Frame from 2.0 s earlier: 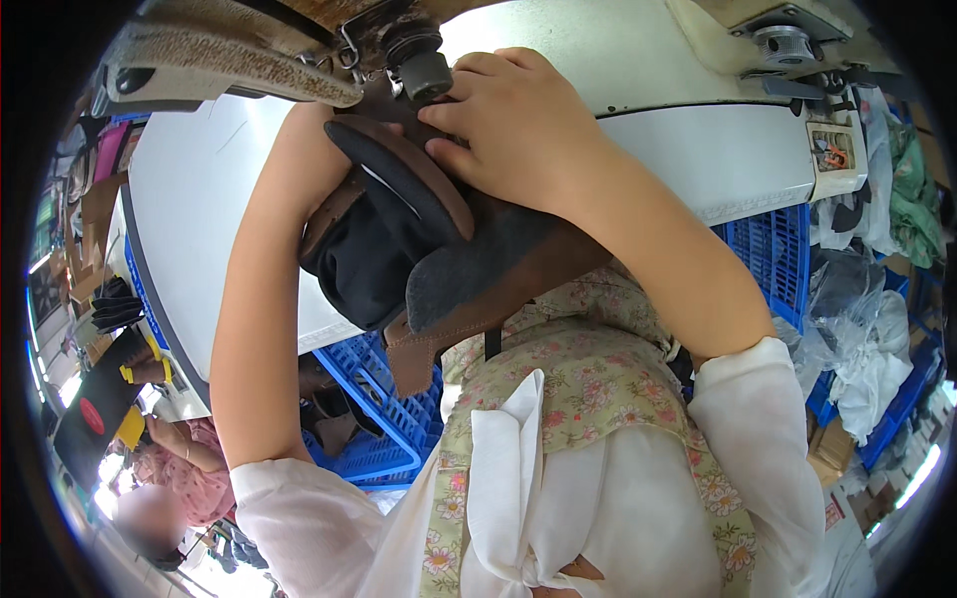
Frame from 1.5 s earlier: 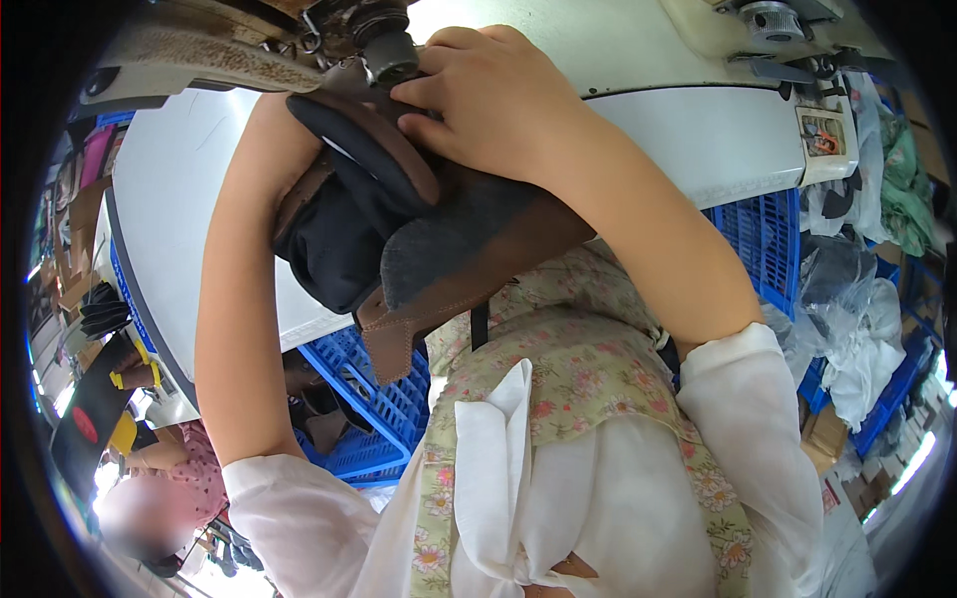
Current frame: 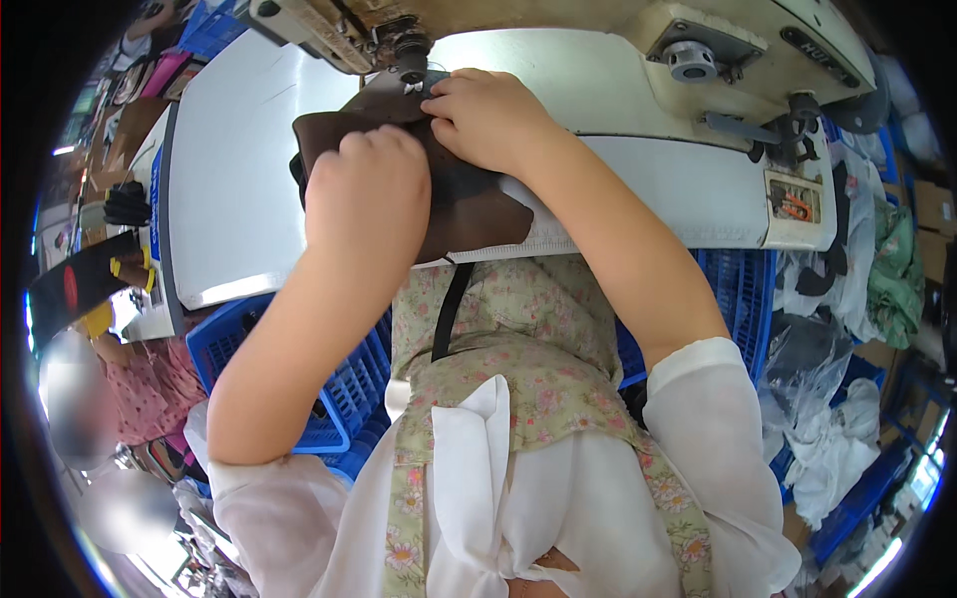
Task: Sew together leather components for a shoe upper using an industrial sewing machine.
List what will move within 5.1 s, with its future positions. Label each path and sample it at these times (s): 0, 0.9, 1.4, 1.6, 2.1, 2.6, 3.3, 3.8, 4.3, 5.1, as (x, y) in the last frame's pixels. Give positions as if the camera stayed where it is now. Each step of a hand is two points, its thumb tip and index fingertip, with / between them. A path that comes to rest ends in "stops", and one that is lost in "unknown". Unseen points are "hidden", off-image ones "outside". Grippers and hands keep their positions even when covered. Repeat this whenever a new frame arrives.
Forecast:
brown leather shoe upper with black lining and edge strip: (426, 172) (426, 170) (423, 174) (424, 175) (410, 177) (387, 177) (375, 162) (346, 152) (340, 150) (342, 159)
left hand: (395, 174)/(384, 151) (405, 156)/(421, 122) (409, 153)/(423, 122) (404, 148)/(420, 120) (403, 139)/(405, 128) (386, 137)/(398, 118) (380, 132)/(392, 121) (434, 292)/(462, 255) (440, 131)/(443, 105) (428, 162)/(447, 129)
right hand: (441, 122)/(435, 108) (460, 106)/(453, 87) (463, 106)/(457, 92) (466, 102)/(449, 89) (460, 108)/(450, 89) (452, 113)/(444, 96) (464, 133)/(446, 106) (453, 114)/(433, 100) (450, 106)/(435, 92) (473, 121)/(447, 107)

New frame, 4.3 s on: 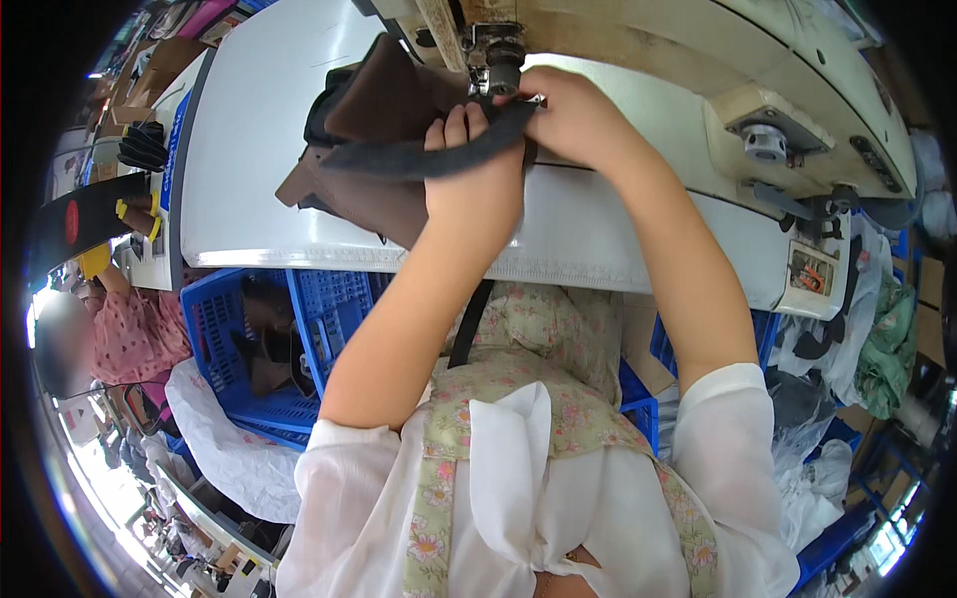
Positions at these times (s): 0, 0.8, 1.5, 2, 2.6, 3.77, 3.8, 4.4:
brown leather shoe upper with black lining and edge strip: (392, 138) (390, 146) (389, 134) (391, 121) (384, 116) (377, 95) (376, 96) (364, 94)
left hand: (500, 141)/(507, 115) (478, 168)/(505, 139) (475, 163)/(499, 136) (475, 153)/(497, 125) (472, 152)/(492, 124) (439, 136)/(473, 118) (440, 136)/(474, 120) (441, 133)/(462, 117)
right hand: (515, 118)/(501, 99) (534, 138)/(511, 117) (539, 148)/(510, 120) (539, 146)/(510, 116) (532, 145)/(507, 117) (523, 149)/(503, 123) (523, 150)/(502, 123) (508, 156)/(495, 125)

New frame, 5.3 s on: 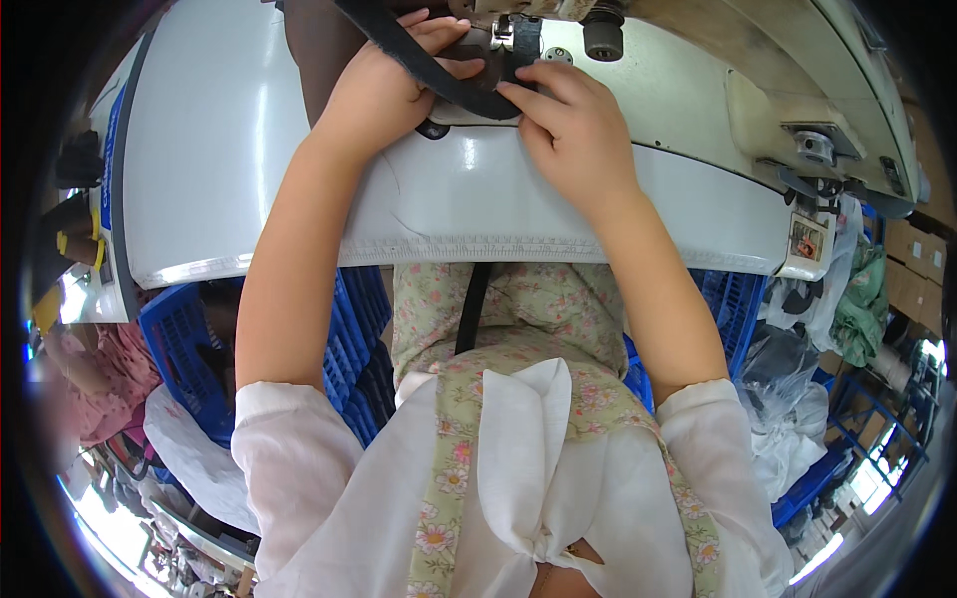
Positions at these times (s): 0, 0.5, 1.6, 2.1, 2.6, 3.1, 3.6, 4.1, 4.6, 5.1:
brown leather shoe upper with black lining and edge strip: (347, 30) (355, 13) outside outside outside outside outside outside outside (350, 8)
left hand: (434, 72)/(478, 61) (431, 66)/(475, 53) (404, 75)/(461, 55) (406, 76)/(453, 64) (413, 62)/(457, 54) (405, 58)/(458, 47) (407, 60)/(460, 46) (408, 61)/(459, 48) (424, 64)/(463, 48) (426, 66)/(472, 41)
right hand: (523, 115)/(507, 92) (526, 110)/(512, 88) (492, 139)/(485, 109) (493, 139)/(488, 106) (496, 127)/(493, 92) (479, 131)/(498, 87) (465, 139)/(493, 87) (466, 138)/(495, 86) (475, 137)/(499, 87) (488, 118)/(509, 73)

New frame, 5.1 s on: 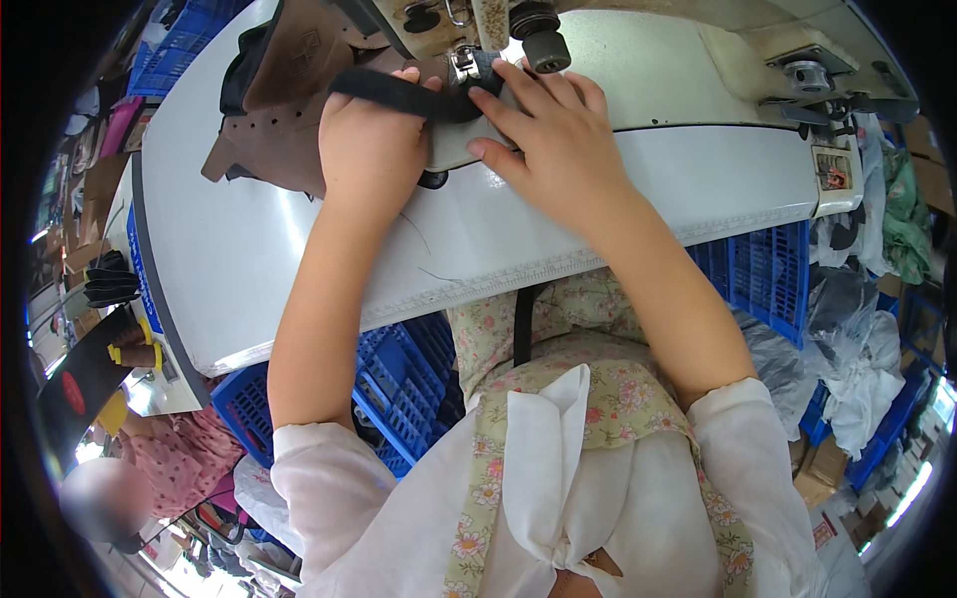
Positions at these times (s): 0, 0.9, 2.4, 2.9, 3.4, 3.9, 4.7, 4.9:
brown leather shoe upper with black lining and edge strip: (309, 90) (314, 95) (327, 142) (334, 153) (355, 162) (369, 184) (392, 190) (389, 199)
left hand: (405, 116)/(438, 78) (339, 190)/(386, 127) (413, 203)/(419, 163) (439, 192)/(435, 160) (464, 191)/(458, 171) (487, 189)/(481, 153) (414, 110)/(430, 60) (431, 111)/(436, 59)
right hand: (480, 149)/(484, 99) (469, 128)/(475, 100) (488, 132)/(473, 107) (477, 131)/(460, 107) (491, 123)/(472, 110) (500, 114)/(473, 97) (490, 137)/(481, 125) (499, 148)/(491, 139)

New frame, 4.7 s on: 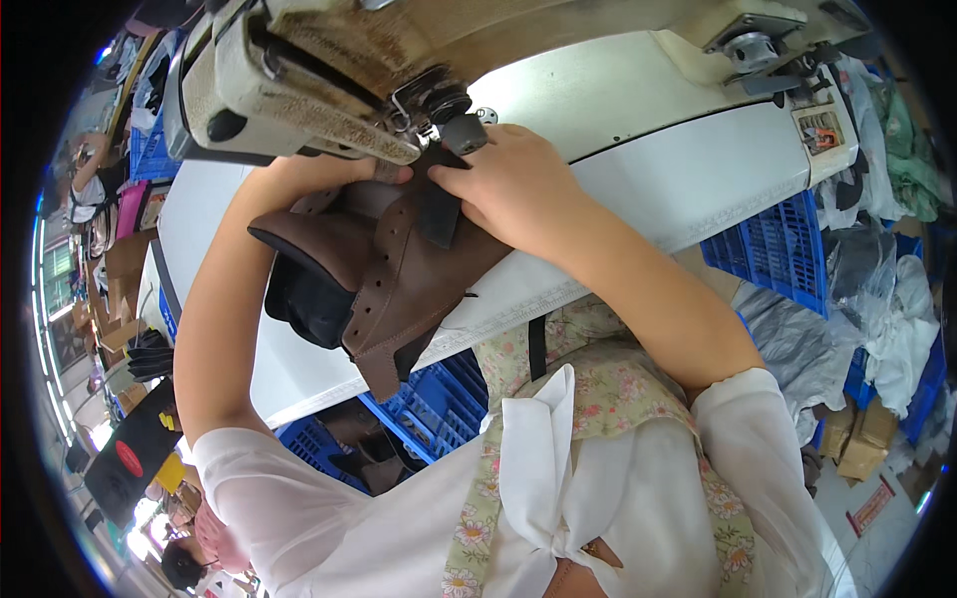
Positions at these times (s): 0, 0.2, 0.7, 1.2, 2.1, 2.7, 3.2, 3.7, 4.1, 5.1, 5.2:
left hand: (396, 176)/(399, 124) (408, 178)/(402, 125) (415, 175)/(398, 126) (414, 157)/(411, 110) (421, 171)/(392, 119) (422, 166)/(401, 126) (415, 159)/(414, 98) (420, 154)/(406, 117) (423, 163)/(414, 136) (430, 166)/(409, 136) (427, 166)/(405, 135)
right hand: (466, 191)/(457, 180) (478, 198)/(470, 189) (484, 189)/(458, 177) (488, 174)/(456, 170) (503, 172)/(455, 165) (494, 180)/(462, 172) (497, 160)/(454, 151) (493, 169)/(471, 169) (494, 171)/(470, 168) (481, 176)/(464, 172) (482, 180)/(465, 176)

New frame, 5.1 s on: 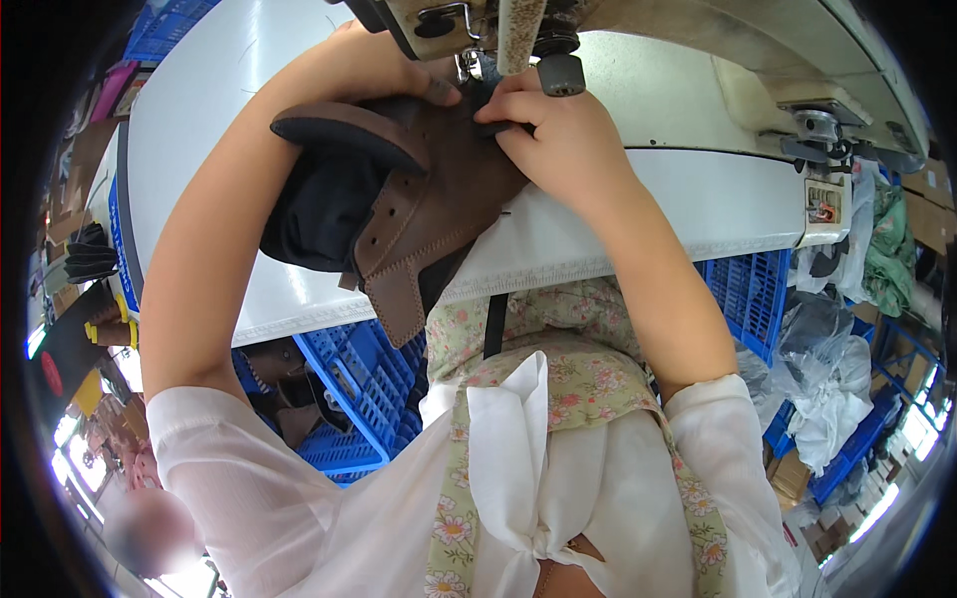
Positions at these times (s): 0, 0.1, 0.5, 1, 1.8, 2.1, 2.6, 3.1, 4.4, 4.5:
brown leather shoe upper with black lining and edge strip: (396, 182) (395, 184) (397, 184) (396, 176) (392, 170) (367, 158) (372, 166) (376, 154) (375, 140) (375, 139)
left hand: (453, 105)/(437, 68) (449, 104)/(432, 67) (448, 100)/(432, 64) (438, 98)/(436, 65) (165, 241)/(198, 229) (458, 191)/(472, 125) (467, 184)/(469, 136) (467, 190)/(478, 143) (432, 194)/(475, 148) (428, 194)/(472, 147)
right hand: (504, 132)/(487, 122) (502, 136)/(485, 127) (510, 131)/(487, 115) (512, 126)/(489, 112) (510, 126)/(486, 112) (488, 115)/(474, 110) (502, 115)/(478, 101) (518, 112)/(484, 105) (548, 112)/(482, 101) (542, 114)/(478, 102)

